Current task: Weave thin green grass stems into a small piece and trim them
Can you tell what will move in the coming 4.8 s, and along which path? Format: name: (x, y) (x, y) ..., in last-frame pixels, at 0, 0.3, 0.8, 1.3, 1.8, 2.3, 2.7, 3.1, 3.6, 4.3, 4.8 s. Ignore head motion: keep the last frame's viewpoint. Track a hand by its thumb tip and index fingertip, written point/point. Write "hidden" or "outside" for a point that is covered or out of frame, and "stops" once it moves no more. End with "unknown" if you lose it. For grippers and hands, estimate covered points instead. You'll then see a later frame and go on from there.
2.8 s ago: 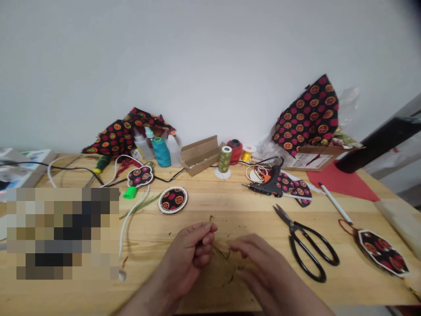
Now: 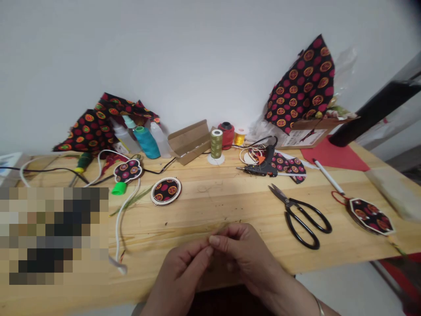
bundle of thin green strands: (212, 249) (213, 243) (214, 239) (215, 241) (211, 251) (213, 236) (215, 237) (213, 246) (212, 248) (214, 242) (214, 246)
black scissors: (298, 213) (298, 213) (298, 213) (298, 213) (298, 213) (298, 213) (298, 213) (298, 213) (296, 213) (252, 258) (247, 260)
left hand: (214, 247)/(222, 257) (215, 248)/(217, 268) (213, 249)/(220, 263) (215, 251)/(219, 277) (198, 232)/(208, 219) (218, 236)/(222, 227) (219, 238)/(225, 237) (216, 236)/(218, 251) (212, 232)/(219, 237) (214, 236)/(221, 237) (219, 246)/(228, 242)
right hand: (209, 239)/(213, 248) (213, 229)/(216, 238) (217, 223)/(221, 231) (219, 224)/(225, 234) (215, 234)/(221, 244) (216, 235)/(219, 248) (216, 231)/(217, 238) (267, 210)/(262, 208) (302, 221)/(298, 206) (262, 293)/(252, 278) (257, 283)/(254, 294)

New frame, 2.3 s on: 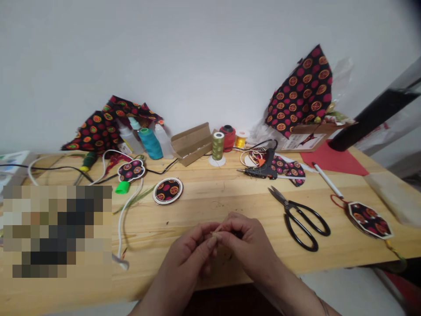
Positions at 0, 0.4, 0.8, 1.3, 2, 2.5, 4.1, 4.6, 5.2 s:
bundle of thin green strands: (214, 235) (216, 236) (214, 245) (213, 247) (214, 241) (215, 244) (210, 253) (212, 254) (211, 245)
black scissors: (297, 215) (297, 215) (297, 215) (296, 215) (252, 256) (247, 258) (306, 215) stops
left hand: (218, 235)/(223, 227) (219, 237)/(225, 236) (216, 235)/(219, 249) (213, 231)/(220, 236) (215, 235)/(222, 237) (220, 244)/(229, 242) (205, 225)/(217, 236) (202, 223)/(222, 238) (202, 224)/(221, 234)
right hand: (217, 234)/(220, 247) (217, 230)/(217, 237) (267, 211)/(262, 210) (301, 224)/(298, 209) (261, 291)/(251, 276) (256, 282)/(253, 292) (306, 213)/(303, 212) (212, 249)/(207, 228) (215, 238)/(213, 244)

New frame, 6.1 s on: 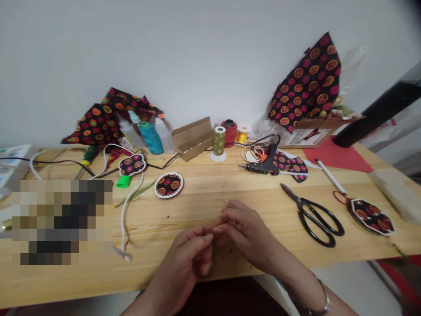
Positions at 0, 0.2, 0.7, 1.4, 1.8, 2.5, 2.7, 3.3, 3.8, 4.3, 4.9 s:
bundle of thin green strands: (213, 233) (215, 230) (213, 235) (215, 233) (220, 226) (217, 223) (215, 223) (217, 223) (219, 225) stops
left hand: (215, 236)/(219, 239) (218, 235)/(221, 244) (217, 228)/(219, 236) (218, 226)/(224, 232) (222, 225)/(230, 233) (221, 224)/(222, 232) (220, 223)/(220, 232) (221, 222)/(223, 232) (221, 226)/(224, 237) (219, 223)/(222, 236) (222, 227)/(222, 244)
right hand: (219, 226)/(221, 235) (220, 226)/(220, 234) (250, 223)/(246, 232) (246, 238)/(244, 252) (238, 225)/(237, 237) (235, 212)/(229, 218) (227, 225)/(222, 225) (224, 224)/(225, 230) (223, 227)/(223, 230) (221, 235)/(220, 222) (220, 227)/(218, 226)

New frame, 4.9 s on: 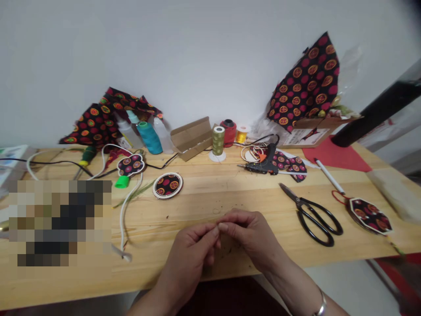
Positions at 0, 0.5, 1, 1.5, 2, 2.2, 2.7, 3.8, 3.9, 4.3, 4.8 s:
bundle of thin green strands: (218, 227) (220, 224) (220, 221) (204, 211) (202, 213) (201, 214) (200, 215) (215, 223) (215, 225) (217, 230) (216, 229)
left hand: (221, 227)/(221, 245) (221, 225)/(227, 240) (221, 229)/(227, 233) (207, 213)/(212, 212) (204, 212)/(208, 208) (199, 211)/(204, 208) (184, 208)/(186, 214) (219, 221)/(228, 222) (219, 223)/(228, 225) (220, 228)/(227, 235) (218, 228)/(222, 240)
right hand: (219, 227)/(217, 226) (223, 221)/(225, 229) (224, 215)/(218, 216) (212, 215)/(200, 201) (209, 222)/(197, 221) (214, 217)/(208, 223) (229, 203)/(228, 209) (223, 222)/(222, 234) (222, 224)/(221, 235) (225, 222)/(223, 231) (230, 213)/(219, 206)

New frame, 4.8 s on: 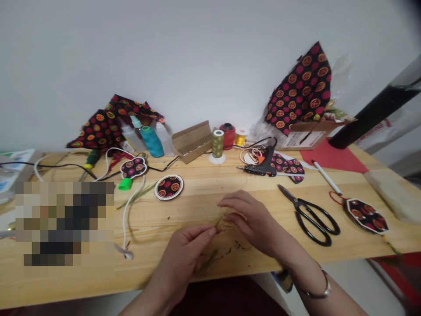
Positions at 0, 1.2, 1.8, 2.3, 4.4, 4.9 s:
bundle of thin green strands: (216, 229) (206, 231) (204, 222) (210, 226) (190, 215) (196, 219)
black scissors: (305, 212) (307, 210) (267, 250) (247, 250) hidden (311, 215)
left hand: (217, 227)/(222, 239) (208, 222)/(212, 225) (204, 220)/(209, 225) (210, 227)/(215, 231) (190, 219)/(194, 216) (196, 220)/(201, 219)
right hand: (229, 213)/(219, 207) (316, 217)/(307, 208) (263, 274)/(251, 265) (249, 247)/(234, 266) unknown

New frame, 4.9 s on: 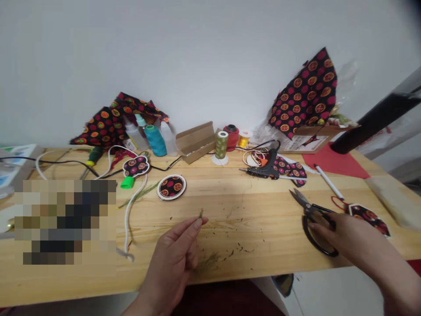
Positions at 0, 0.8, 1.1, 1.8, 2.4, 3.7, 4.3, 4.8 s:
bundle of thin green strands: (200, 219) (200, 220) (199, 219) (206, 215) (212, 221) (221, 223) (223, 227) (223, 232)
left hand: (200, 221)/(205, 220) (200, 221)/(206, 221) (201, 221)/(207, 222) (209, 217)/(216, 218) (212, 217)/(224, 225) (224, 226)/(223, 244) (222, 228)/(221, 249) (225, 232)/(223, 255)
right hand: (314, 221)/(321, 226) (238, 207)/(230, 206) (235, 205)/(232, 211) (243, 199)/(240, 205) (223, 239)/(216, 243) (229, 217)/(227, 224) (224, 228)/(217, 223) (223, 234)/(220, 229)

